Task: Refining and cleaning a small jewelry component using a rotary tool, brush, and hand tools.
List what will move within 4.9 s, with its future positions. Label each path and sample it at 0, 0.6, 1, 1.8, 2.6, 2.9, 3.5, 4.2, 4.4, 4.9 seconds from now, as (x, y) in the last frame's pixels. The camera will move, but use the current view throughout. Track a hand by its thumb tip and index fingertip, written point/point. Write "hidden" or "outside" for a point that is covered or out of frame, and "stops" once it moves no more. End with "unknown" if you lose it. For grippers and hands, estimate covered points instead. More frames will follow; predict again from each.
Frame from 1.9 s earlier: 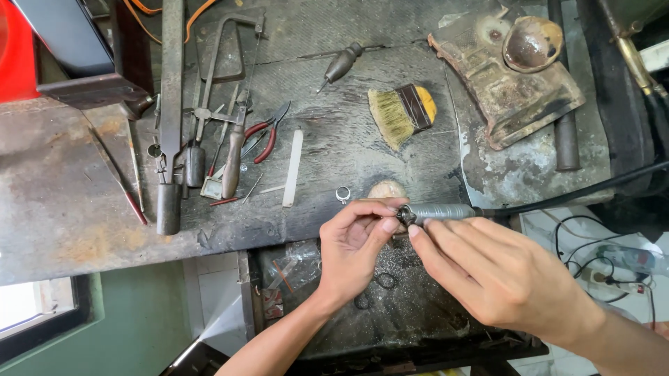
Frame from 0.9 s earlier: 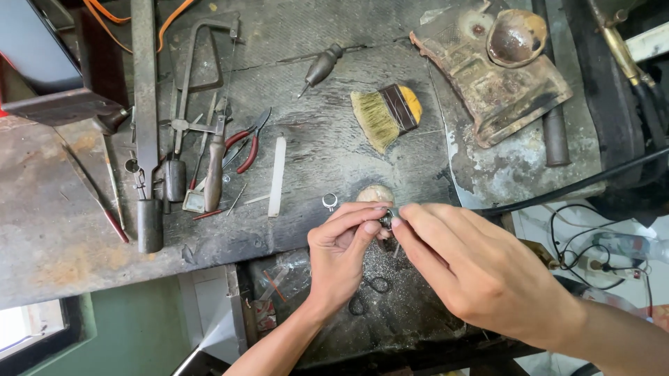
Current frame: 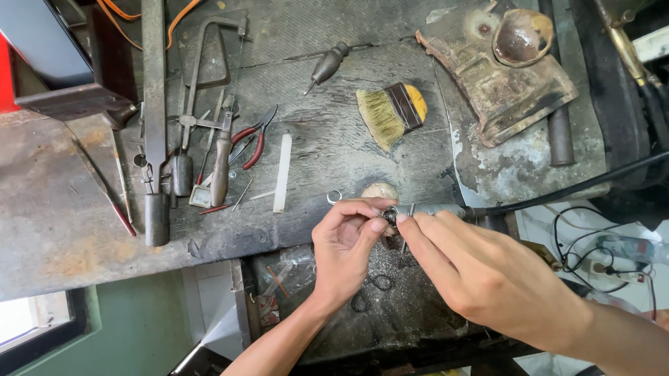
gray ribbed rotary tool handpiece with black flex shaft: (429, 210) (426, 205) (426, 205) (424, 205) (417, 210) (430, 211) (428, 210) (435, 219) (437, 222) (441, 228)
small metal chuck key: (403, 220) (400, 212) (396, 215) (399, 216) (403, 209) (402, 218) (401, 218) (409, 230) (407, 236) (417, 242)
left hand: (383, 222)/(377, 216) (370, 214)/(370, 212) (376, 214)/(378, 205) (381, 218)/(375, 198) (383, 219)/(379, 209) (383, 220)/(381, 211) (385, 223)/(381, 218) (396, 231)/(395, 217) (398, 234)/(398, 219) (404, 240)/(400, 241)
right hand: (427, 246)/(406, 220) (413, 236)/(402, 216) (403, 236)/(396, 217) (409, 235)/(399, 213) (420, 233)/(405, 212) (411, 240)/(388, 225) (414, 239)/(408, 223) (430, 252)/(426, 235) (421, 259)/(420, 242) (431, 254)/(429, 239)

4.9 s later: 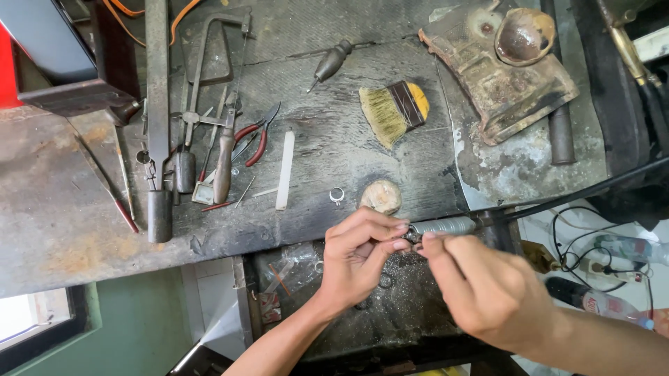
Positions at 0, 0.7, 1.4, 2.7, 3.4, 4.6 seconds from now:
gray ribbed rotary tool handpiece with black flex shaft: (443, 227) (517, 253) (512, 240) (647, 347) (546, 236) (553, 249)
small metal chuck key: (419, 240) (490, 274) (494, 258) outside (588, 257) (591, 279)
left hand: (406, 239)/(402, 240) (475, 260)/(474, 262) (473, 259)/(471, 250) outside (536, 252)/(531, 229) (541, 264)/(543, 247)
right hand: (434, 252)/(432, 237) (499, 274)/(502, 269) (514, 274)/(510, 257) (615, 331)/(630, 306) (608, 279)/(612, 256) (621, 297)/(619, 274)

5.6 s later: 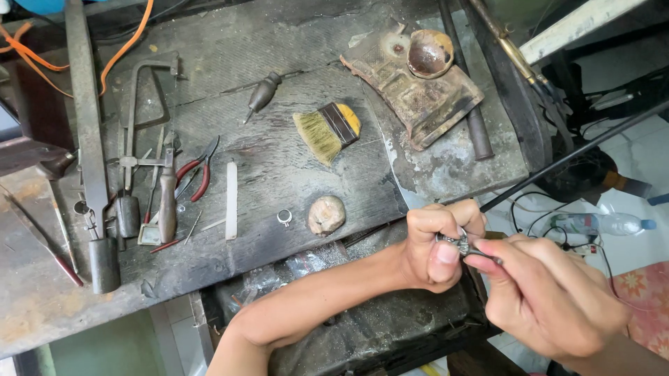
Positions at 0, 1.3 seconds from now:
left hand: (449, 245)/(449, 235) (457, 258)/(452, 250)

